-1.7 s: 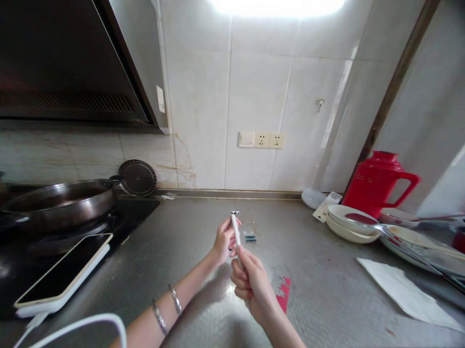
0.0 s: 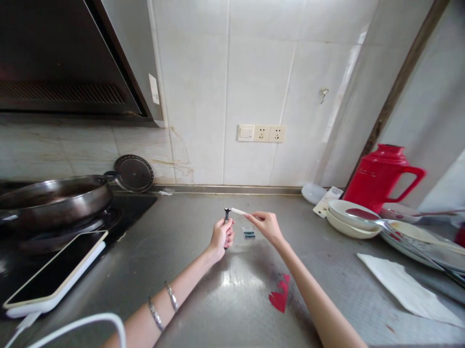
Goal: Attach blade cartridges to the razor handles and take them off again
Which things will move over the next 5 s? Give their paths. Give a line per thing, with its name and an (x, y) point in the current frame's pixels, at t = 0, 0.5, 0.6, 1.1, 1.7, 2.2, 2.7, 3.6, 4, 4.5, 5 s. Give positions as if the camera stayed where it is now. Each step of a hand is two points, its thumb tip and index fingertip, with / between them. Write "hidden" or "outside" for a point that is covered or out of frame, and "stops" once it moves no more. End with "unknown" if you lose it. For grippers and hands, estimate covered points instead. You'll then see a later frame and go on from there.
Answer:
black and silver razor handle: (226, 226) (224, 223) (224, 225) (222, 227) (218, 223) (214, 220) (215, 220) (218, 221) stops
white toothbrush: (249, 216) (248, 213) (244, 215) (236, 224) (245, 218) (242, 236) (239, 253) (244, 249) stops
green blade cartridge: (248, 232) (248, 232) (248, 232) (248, 232) (248, 232) (248, 232) (248, 232) (248, 232) (249, 232) (248, 231) (246, 222)
left hand: (235, 218)/(234, 224) (233, 219)/(231, 227) (234, 222)/(231, 232) (232, 221)/(225, 236) (227, 217)/(223, 232) (223, 213)/(220, 228) (223, 214)/(221, 230) (227, 217)/(224, 230) stops
right hand: (247, 215)/(248, 221) (251, 212)/(253, 222) (249, 214)/(254, 226) (245, 221)/(258, 233) (249, 217)/(250, 225) (244, 233)/(248, 241) (239, 238)/(246, 244) (252, 228)/(250, 230) (250, 232)/(248, 233) (251, 230)/(250, 234) (250, 223)/(247, 226)

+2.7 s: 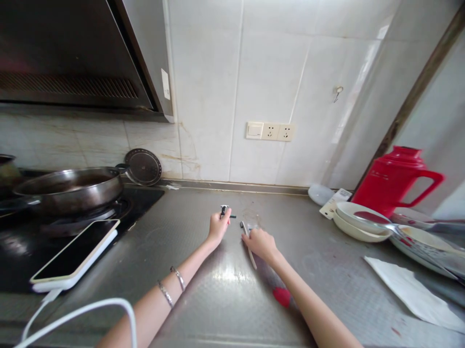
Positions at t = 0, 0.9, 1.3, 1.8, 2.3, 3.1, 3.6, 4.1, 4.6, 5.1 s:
black and silver razor handle: (222, 215) (224, 216) (226, 217) (226, 217) (226, 216) (242, 222) (244, 224) (244, 224) (244, 227) (236, 220)
green blade cartridge: (255, 228) (255, 228) (254, 228) (254, 227) (252, 218) (250, 210) (246, 209) (246, 210) (247, 210) (235, 203)
left hand: (230, 210)/(227, 224) (233, 213)/(230, 225) (235, 214)/(232, 225) (236, 214)/(233, 226) (235, 213)/(232, 223) (247, 225)/(247, 223) (250, 229)/(250, 226) (251, 228)/(249, 227) (252, 227)/(250, 226) (244, 219)/(241, 217)
right hand: (245, 234)/(250, 240) (257, 225)/(255, 227) (255, 229)/(253, 230) (257, 227)/(255, 231) (256, 220)/(252, 222) (253, 213)/(250, 211) (253, 211)/(248, 210) (253, 212)/(248, 212) (254, 211)/(248, 212) (255, 208)/(251, 211)

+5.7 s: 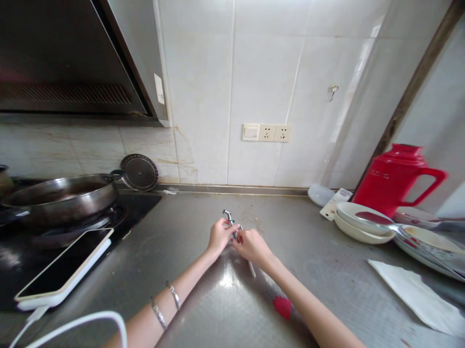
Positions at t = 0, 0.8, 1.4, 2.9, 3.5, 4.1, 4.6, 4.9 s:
black and silver razor handle: (233, 227) (237, 241) stops
green blade cartridge: (230, 221) (230, 221) (230, 221) (230, 220) (245, 222) (251, 224) (253, 233) (253, 234)
green blade cartridge: (225, 212) (233, 226) stops
left hand: (239, 225)/(233, 226) (215, 214)/(221, 224) (220, 217)/(222, 225) (227, 219)/(228, 221) (241, 222)/(242, 223) (241, 221)/(241, 215) (228, 218)/(229, 215) (227, 218)/(227, 216)
right hand: (236, 240)/(238, 246) (239, 247)/(244, 255) (251, 232)/(254, 241) (260, 230)/(257, 229) (254, 224)/(251, 221) (257, 226)/(257, 226) (260, 234)/(259, 234) (260, 234)/(258, 234)

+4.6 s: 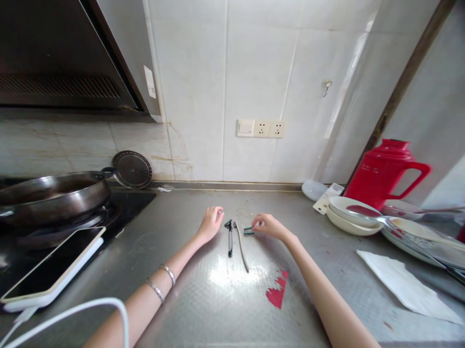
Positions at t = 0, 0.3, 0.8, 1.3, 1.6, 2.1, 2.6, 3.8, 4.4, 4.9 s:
black and silver razor handle: (230, 239) (230, 239) (230, 239) (230, 239) (229, 238) (278, 231) (288, 237) (292, 242) stops
white toothbrush: (241, 246) (241, 246) (241, 246) (241, 246) (241, 246) (241, 246) (246, 253) (284, 245) (315, 252) (309, 248)
green blade cartridge: (228, 223) (228, 223) (228, 223) (227, 223) (228, 222) (271, 216) (280, 223) hidden (280, 222) (280, 222)
left hand: (223, 214)/(224, 211) (221, 214)/(222, 212) (214, 212)/(216, 215) (210, 210)/(213, 217) (210, 211)/(212, 217) (219, 213)/(218, 221) (242, 246)/(238, 252) (271, 243)/(267, 244) (249, 235)/(248, 226) (243, 235)/(243, 220)
right hand: (254, 229)/(253, 229) (254, 229)/(252, 229) (249, 222)/(251, 227) (228, 238)/(232, 236) (229, 239)/(231, 235) (276, 231)/(284, 243) (288, 237)/(294, 245) (268, 229)/(272, 241) (303, 239)/(308, 247) (300, 239)/(305, 246)

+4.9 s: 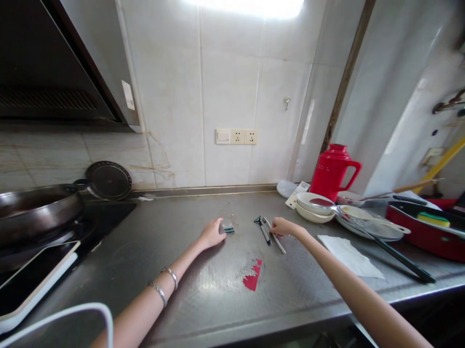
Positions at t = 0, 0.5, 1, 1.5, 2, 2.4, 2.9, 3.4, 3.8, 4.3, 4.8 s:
green blade cartridge: (229, 228) (229, 229) (248, 232) (253, 236) (278, 227) stops
clear plastic cartridge case: (228, 228) (228, 228) (248, 233) (252, 236) (278, 228) stops
left hand: (224, 235)/(224, 221) (226, 235)/(226, 221) (245, 241)/(245, 222) (252, 246)/(251, 226) (232, 229)/(232, 219) (226, 229)/(227, 222) (220, 230)/(222, 226) (192, 223)/(192, 228) (195, 227)/(195, 234) (195, 232)/(195, 236) (196, 231)/(195, 236)
right hand: (273, 232)/(277, 237) (270, 227)/(277, 234) (259, 240)/(253, 226) (259, 246)/(253, 231) (282, 233)/(278, 223) (284, 234)/(278, 224) (282, 227)/(278, 219) (250, 222)/(257, 230) (231, 227)/(233, 233) stops

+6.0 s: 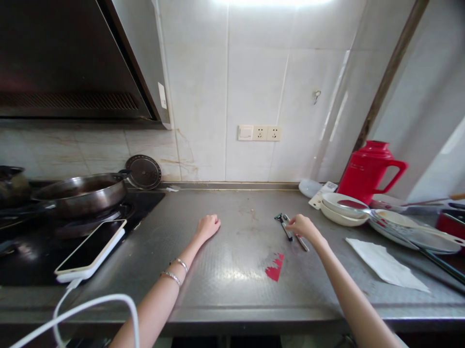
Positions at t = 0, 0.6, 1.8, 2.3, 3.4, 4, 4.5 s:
black and silver razor handle: (286, 229) (286, 229) (250, 212) (228, 222) stops
white toothbrush: (299, 240) (299, 240) (299, 240) (299, 240) (299, 240) (295, 232) (256, 223)
green blade cartridge: (278, 217) (278, 217) (240, 202) (225, 209) stops
left hand: (219, 221)/(216, 225) (219, 221)/(217, 225) (252, 208)/(247, 219) (229, 218)/(228, 223) (228, 219)/(222, 226) (225, 220)/(222, 228) (222, 221)/(220, 227)
right hand: (287, 228)/(289, 230) (290, 233)/(289, 229) (254, 220)/(253, 219) (266, 220)/(270, 228) (298, 229)/(303, 236) (296, 233)/(299, 239) (257, 226)/(260, 231)

